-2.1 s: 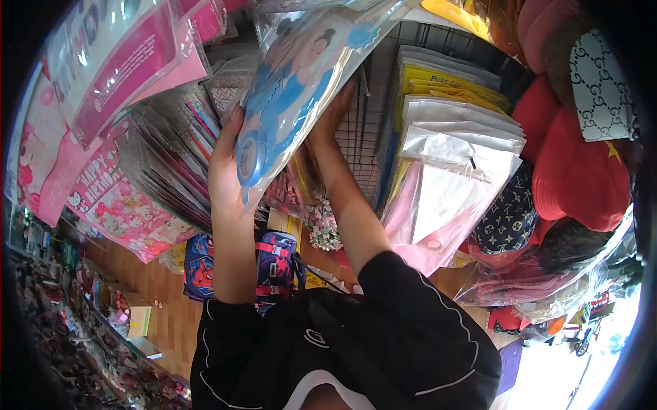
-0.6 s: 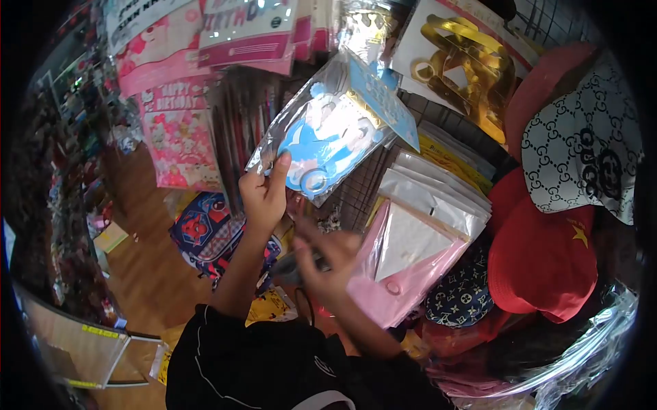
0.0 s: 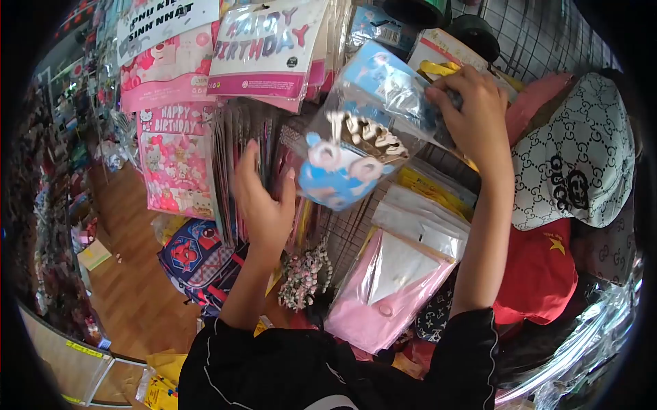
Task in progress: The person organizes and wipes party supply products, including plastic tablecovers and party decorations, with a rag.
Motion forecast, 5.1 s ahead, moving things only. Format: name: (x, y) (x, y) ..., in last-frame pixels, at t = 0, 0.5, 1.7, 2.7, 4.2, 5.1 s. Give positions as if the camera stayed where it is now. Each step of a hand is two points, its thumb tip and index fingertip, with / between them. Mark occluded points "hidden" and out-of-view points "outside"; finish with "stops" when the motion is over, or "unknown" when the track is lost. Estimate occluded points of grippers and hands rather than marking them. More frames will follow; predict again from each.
blue cartoon party decoration packet: (364, 128) (366, 73) (354, 131) stops
yellow printed tablecover pack: hidden hidden outside (159, 407) hidden (318, 338)
left hand: (278, 163)/(260, 146) (390, 62)/(372, 25) (355, 178)/(354, 149) outside outside (296, 253)/(296, 239)
right hand: (436, 94)/(440, 89) (392, 13)/(406, 14) (300, 138)/(305, 108) (182, 391)/(185, 389) (123, 370)/(118, 365) (351, 275)/(347, 264)

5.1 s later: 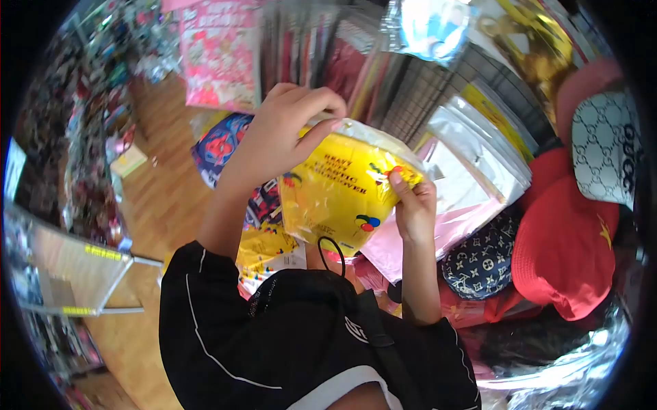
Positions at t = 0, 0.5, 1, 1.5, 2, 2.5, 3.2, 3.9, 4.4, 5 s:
yellow printed tablecover pack: (339, 184) (348, 100) (381, 100) (382, 101) (374, 99) (382, 106) (389, 111) (400, 118) (412, 117) (419, 113)
left hand: (335, 126)/(339, 109) (364, 80)/(367, 71) (434, 66)/(435, 60) (430, 63)/(434, 57) (410, 67)/(412, 62) (426, 65)/(423, 62) (438, 60)/(430, 56) (443, 63)/(447, 53) (417, 153)/(427, 134) (392, 168)/(394, 137)
right hand: (395, 174)/(392, 162) (399, 143)/(401, 129) (444, 84)/(459, 83) (444, 82)/(455, 73) (429, 85)/(436, 83) (451, 85)/(448, 81) (450, 71)/(457, 65) (451, 81)/(466, 71) (404, 132)/(415, 122) (402, 133)/(410, 123)

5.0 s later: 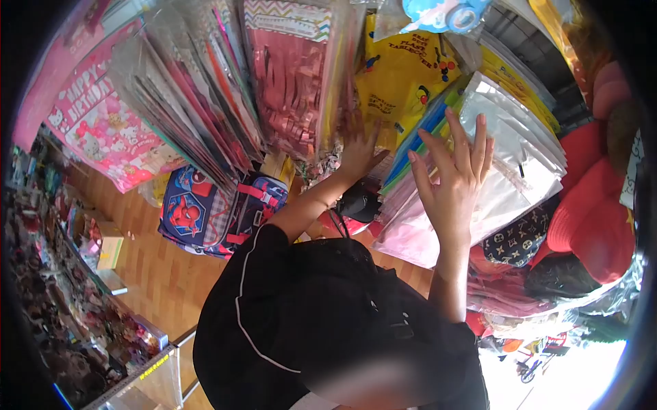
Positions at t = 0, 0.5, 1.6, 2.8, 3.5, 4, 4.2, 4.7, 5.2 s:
grey rag: hidden (248, 366) (248, 366) (271, 403) (279, 401) (280, 389) (280, 389) (280, 389) hidden
yellow printed tablecover pack with handwritten price: hidden (249, 348) (249, 348) (249, 348) (249, 348) (253, 338) (252, 354) (240, 369) (248, 367)
plain yellow tablecover pack: hidden hidden hidden (214, 327) (214, 327) (215, 336) (216, 339) (205, 356) (229, 333)
left hand: (387, 153)/(378, 120) (383, 134)/(380, 104) (280, 325)/(282, 322) (275, 398)/(275, 401) (268, 392)/(267, 395) (257, 360)/(256, 360) (249, 378)/(248, 377) (244, 399)/(248, 393) (234, 388)/(214, 382)
right hand: (420, 155)/(428, 137) (421, 167)/(423, 155) outside (269, 358)/(282, 347) (263, 355)/(266, 343) (258, 348)/(261, 342) (253, 359)/(258, 349) (237, 378)/(226, 370) (240, 388)/(224, 392)

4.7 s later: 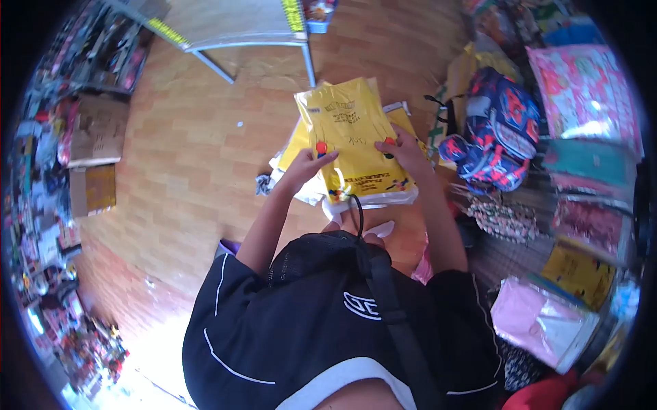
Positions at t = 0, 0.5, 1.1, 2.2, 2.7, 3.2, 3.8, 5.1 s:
yellow printed tablecover pack with handwritten price: (354, 141) (460, 187) (534, 247) (532, 210) (567, 280) (554, 284) (554, 283) (550, 277)
plain yellow tablecover pack: (374, 94) (467, 156) (550, 245) (584, 277) (606, 282) (594, 291) (604, 286) (598, 288)
left hand: (336, 155)/(336, 157) (486, 186)/(508, 166) (539, 225)/(541, 213) (568, 167)/(570, 184) (599, 261)/(601, 257) (581, 288)/(578, 289) (581, 286)/(581, 287) (578, 273)/(582, 272)
right hand: (378, 146)/(377, 128) (503, 202)/(499, 177) (571, 300)/(573, 281) (601, 286)/(600, 288) (614, 300)/(612, 302) (611, 298)/(609, 302) (604, 311)/(603, 312) (607, 300)/(608, 298)

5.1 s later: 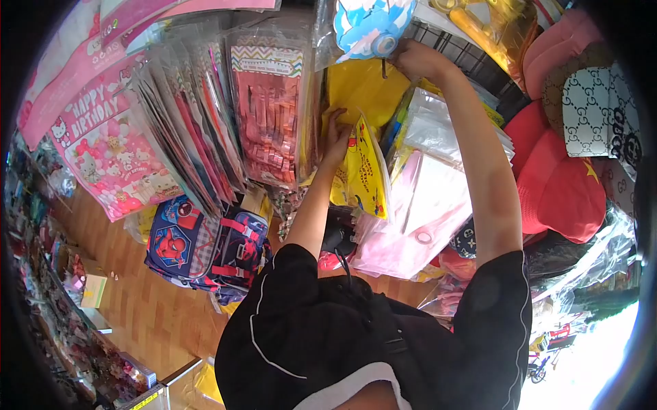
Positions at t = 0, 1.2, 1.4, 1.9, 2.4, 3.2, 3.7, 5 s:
yellow printed tablecover pack with handwritten price: (359, 172) (349, 187) (348, 203) (338, 211) (329, 149) (346, 149) (353, 134) (359, 106)
left hand: (349, 127)/(348, 115) (356, 148)/(361, 148) (344, 164)/(349, 163) (280, 187)/(288, 183) (362, 100)/(369, 69) (371, 61)/(368, 56) (370, 62)/(371, 46) (339, 172)/(350, 158)
right hand: (386, 59)/(384, 53) (498, 184)/(493, 163) (480, 199)/(473, 180) (414, 216)/(406, 210) (385, 107)/(383, 103) (390, 62)/(400, 62) (396, 50)/(402, 47) (388, 50)/(396, 44)

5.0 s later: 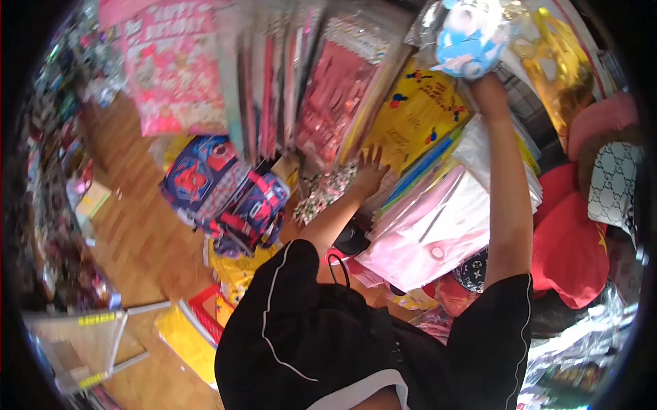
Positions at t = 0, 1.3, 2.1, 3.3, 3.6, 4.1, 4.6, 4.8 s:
yellow printed tablecover pack with handwritten price: (416, 118) (420, 97) (420, 97) (420, 97) (420, 97) hidden hidden hidden
yellow printed tablecover pack: (187, 343) (187, 343) (176, 359) (263, 239) (333, 199) (400, 143) (401, 145) (405, 141)
left hand: (378, 168)/(393, 160) (246, 385)/(242, 383) (192, 386)/(188, 379) (227, 229)/(231, 215) (395, 167)/(392, 154) (453, 86)/(441, 63) (441, 68)/(440, 67) (442, 87)/(448, 68)
right hand: (462, 74)/(470, 73) (248, 243)/(244, 237) (203, 369)/(196, 366) (365, 248)/(381, 204) (413, 184)/(419, 175) (474, 100)/(476, 99) (474, 85)/(478, 86) (477, 80)/(476, 79)

